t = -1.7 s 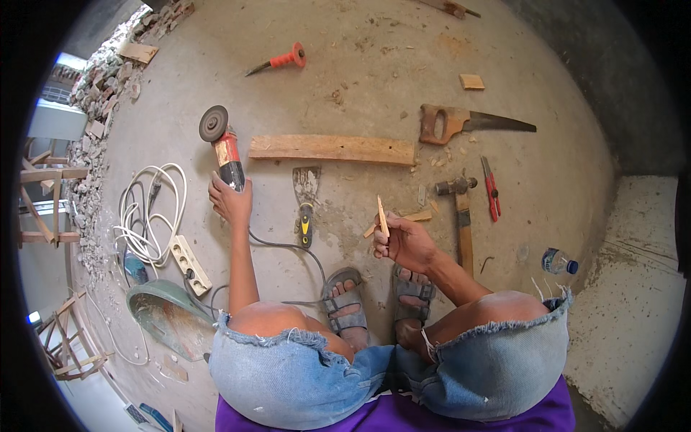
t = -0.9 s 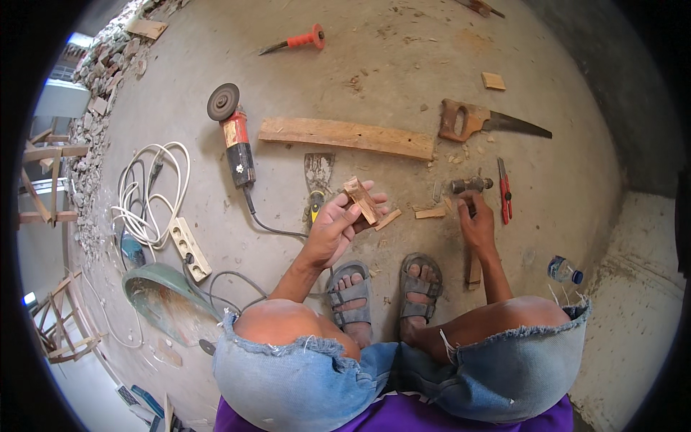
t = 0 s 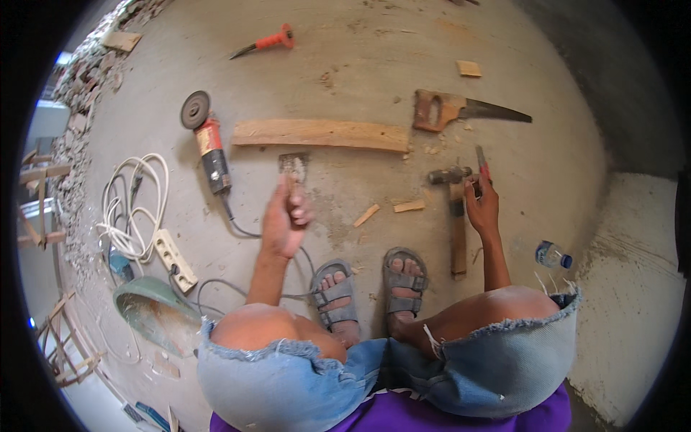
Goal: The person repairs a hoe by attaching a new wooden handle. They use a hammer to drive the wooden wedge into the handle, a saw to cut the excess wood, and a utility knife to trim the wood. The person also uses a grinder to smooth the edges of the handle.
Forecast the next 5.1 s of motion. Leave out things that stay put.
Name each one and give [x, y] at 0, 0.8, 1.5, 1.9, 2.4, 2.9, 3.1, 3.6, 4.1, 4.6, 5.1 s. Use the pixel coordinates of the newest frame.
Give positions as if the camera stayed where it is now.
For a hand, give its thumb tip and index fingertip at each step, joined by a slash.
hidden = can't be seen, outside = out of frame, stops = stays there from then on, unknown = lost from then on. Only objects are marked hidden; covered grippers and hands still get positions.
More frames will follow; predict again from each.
tapered wooden wedge: [294, 201] [336, 195] [342, 195] [355, 201] [359, 214] [353, 201] [350, 200] [355, 201] [343, 213] [387, 198] [397, 187]
red utility knife: [484, 170] [492, 175] [382, 187] [378, 210] [467, 111] [374, 209] [373, 199] [377, 205] [507, 129] [495, 195] [493, 197]
left hand: [280, 180]/[294, 179] [337, 204]/[347, 194] [341, 212]/[354, 226] [353, 220]/[359, 238] [355, 232]/[357, 252] [352, 221]/[356, 240] [349, 222]/[351, 240] [351, 221]/[351, 241] [341, 238]/[336, 247] [387, 219]/[391, 214] [290, 338]/[278, 335]
right hand: [469, 183]/[469, 181] [499, 164]/[489, 164] [388, 203]/[406, 193] [379, 224]/[401, 207] [462, 114]/[460, 116] [370, 223]/[395, 209] [371, 209]/[388, 197] [374, 211]/[400, 203] [505, 130]/[507, 148] [433, 182]/[429, 176] [386, 197]/[383, 197]

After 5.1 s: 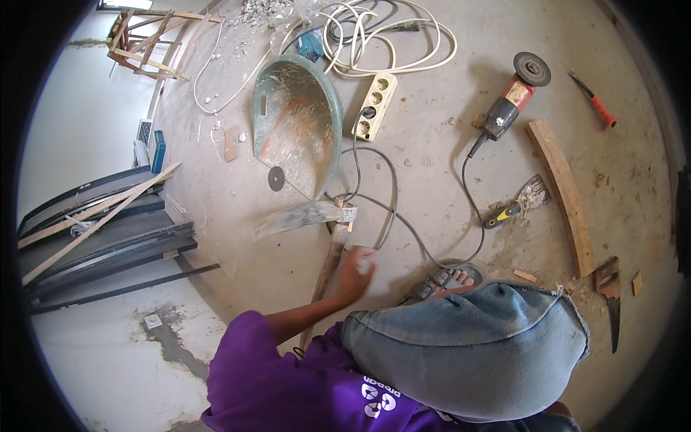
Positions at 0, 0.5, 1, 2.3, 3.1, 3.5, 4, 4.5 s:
tapered wooden wedge: [563, 293] [568, 293] [678, 236] hidden hidden hidden hidden hidden
hoe with wooden handle: [335, 227] [340, 218] outside hidden hidden hidden hidden hidden
left hand: [377, 263]/[371, 250] [351, 229]/[338, 215] unknown
right hand: [550, 287]/[546, 283] [574, 299]/[576, 295] unknown

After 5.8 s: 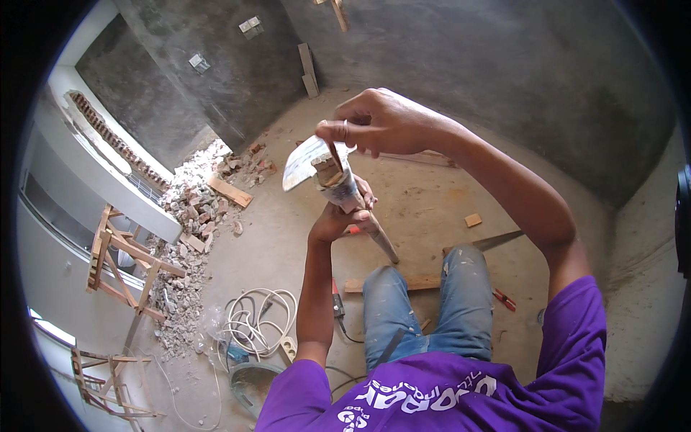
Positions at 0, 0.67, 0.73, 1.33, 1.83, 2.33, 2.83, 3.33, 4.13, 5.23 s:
tapered wooden wedge: [334, 151] [322, 129] [324, 127] [325, 128] [298, 113] [267, 107] [315, 114] [342, 107] [330, 98] [342, 99]
ball-peen hammer with wooden handle: hidden hidden hidden hidden [511, 315] [468, 313] [499, 294] [508, 100] [267, 56] [287, 31]
hoe with wooden handle: [343, 192] [347, 178] [348, 178] [344, 177] [338, 168] [311, 164] [341, 168] [357, 179] [349, 170] [358, 170]
left hand: [371, 213]/[365, 187] [336, 174]/[346, 161] [337, 173]/[347, 161] [297, 150]/[310, 128] [316, 128]/[320, 122] [291, 125]/[296, 116] [332, 111]/[339, 107] [350, 108]/[349, 102] [342, 104]/[342, 107] [349, 111]/[347, 110]
right hand: [337, 141]/[345, 139] [322, 123]/[322, 118] [325, 121]/[325, 116] [330, 121]/[326, 113] [413, 115]/[415, 87] [472, 322]/[480, 316] [501, 289]/[506, 291] [516, 125]/[513, 107] [359, 33]/[379, 15] [354, 18]/[374, 16]

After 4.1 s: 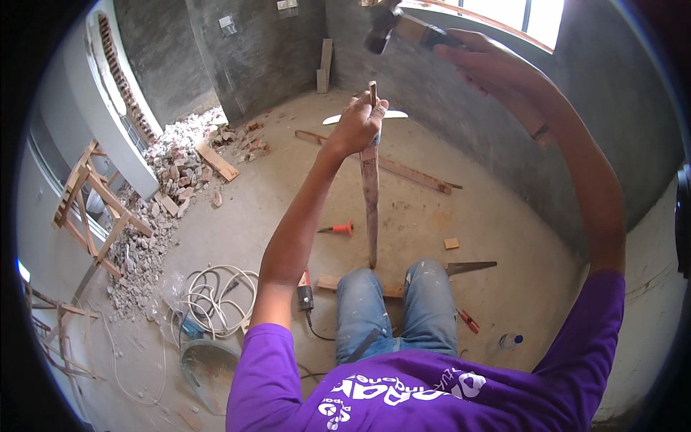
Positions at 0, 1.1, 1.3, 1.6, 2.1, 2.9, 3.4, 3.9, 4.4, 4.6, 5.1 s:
tapered wooden wedge: [373, 94] [385, 99] [377, 98] [376, 103] [383, 104] [360, 107] [364, 106] [359, 111] [364, 113] [374, 107] [369, 110]
ball-peen hammer with wooden handle: [445, 45] [458, 37] [496, 58] [447, 28] [465, 42] [457, 79] [499, 21] [450, 37] [445, 72] [548, 31] [453, 23]
hoe with wooden handle: [369, 164] [379, 166] [373, 167] [371, 170] [374, 171] [360, 164] [365, 162] [354, 167] [358, 168] [367, 162] [359, 169]
left hand: [384, 103]/[379, 106] [390, 111]/[384, 110] [398, 105]/[393, 105] [389, 110]/[383, 110] [393, 109]/[384, 115] [361, 109]/[372, 117] [382, 121]/[377, 118] [379, 125]/[371, 120] [382, 138]/[374, 121] [382, 136]/[372, 120] [382, 132]/[371, 116]
right hand: [437, 52]/[447, 42] [436, 38]/[442, 41] [439, 28]/[458, 42] [437, 27]/[447, 42] [440, 38]/[451, 54] [431, 85]/[438, 94] [453, 40]/[458, 39] [436, 44]/[442, 52] [429, 77]/[440, 75] [478, 20]/[485, 30] [444, 29]/[451, 48]

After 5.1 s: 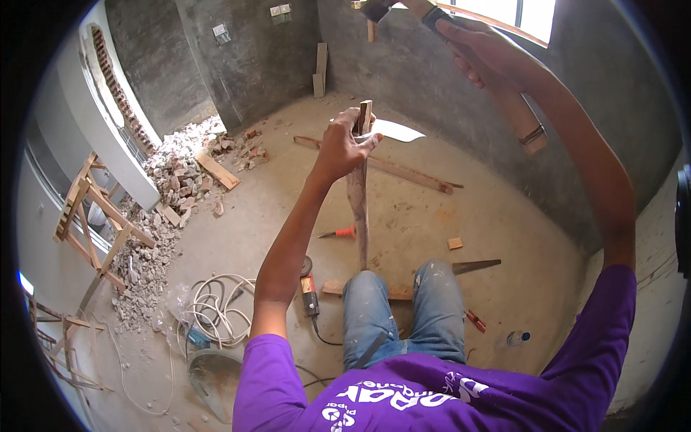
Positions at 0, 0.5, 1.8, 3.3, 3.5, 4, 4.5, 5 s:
tapered wooden wedge: [365, 116] [358, 105] [327, 99] [322, 158] [359, 184] [343, 200] [350, 204] [356, 191]
ball-peen hammer with wooden handle: [448, 27] [469, 132] [422, 307] [411, 335] [435, 352] [535, 315] [440, 169] hidden
hoe with wooden handle: [357, 175] [356, 166] [334, 160] [336, 151] [359, 157] [370, 172] [367, 167] [359, 161]
left hand: [378, 137]/[367, 122] [379, 138]/[355, 112] [310, 104]/[323, 97] [347, 172]/[329, 156] [381, 187]/[358, 171] [367, 209]/[347, 185] [373, 209]/[351, 193] [373, 193]/[352, 184]
right hand: [436, 30]/[444, 48] [467, 126]/[469, 144] [416, 298]/[417, 306] [401, 327]/[407, 333] [425, 344]/[430, 349] [533, 326]/[538, 344] [459, 182]/[471, 178] unknown

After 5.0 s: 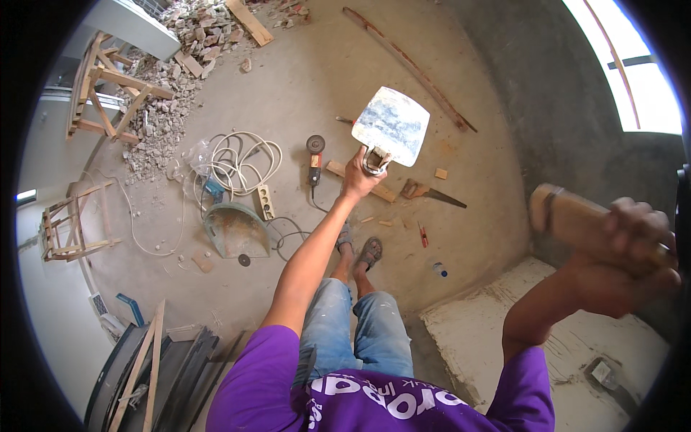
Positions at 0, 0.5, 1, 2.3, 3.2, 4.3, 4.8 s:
tapered wooden wedge: [374, 161] [364, 151] [352, 134] [408, 131] [412, 153] [417, 157] [420, 154]
ball-peen hammer with wooden handle: [615, 235] [462, 177] [432, 235] [519, 150] [592, 170] [482, 167] [579, 173]
hoe with wooden handle: [387, 137] [373, 127] [365, 112] [421, 109] [433, 133] [439, 134] [440, 132]
left hand: [384, 169]/[373, 153] [376, 159]/[363, 144] [371, 142]/[358, 130] [422, 143]/[411, 128] [423, 166]/[413, 145] [425, 171]/[417, 149] [431, 165]/[423, 144]
right hand: [632, 268]/[633, 244] [445, 199]/[446, 196] [423, 251]/[423, 252] [504, 167]/[503, 164] [529, 159]/[530, 153] [491, 179]/[492, 172] [534, 160]/[525, 145]

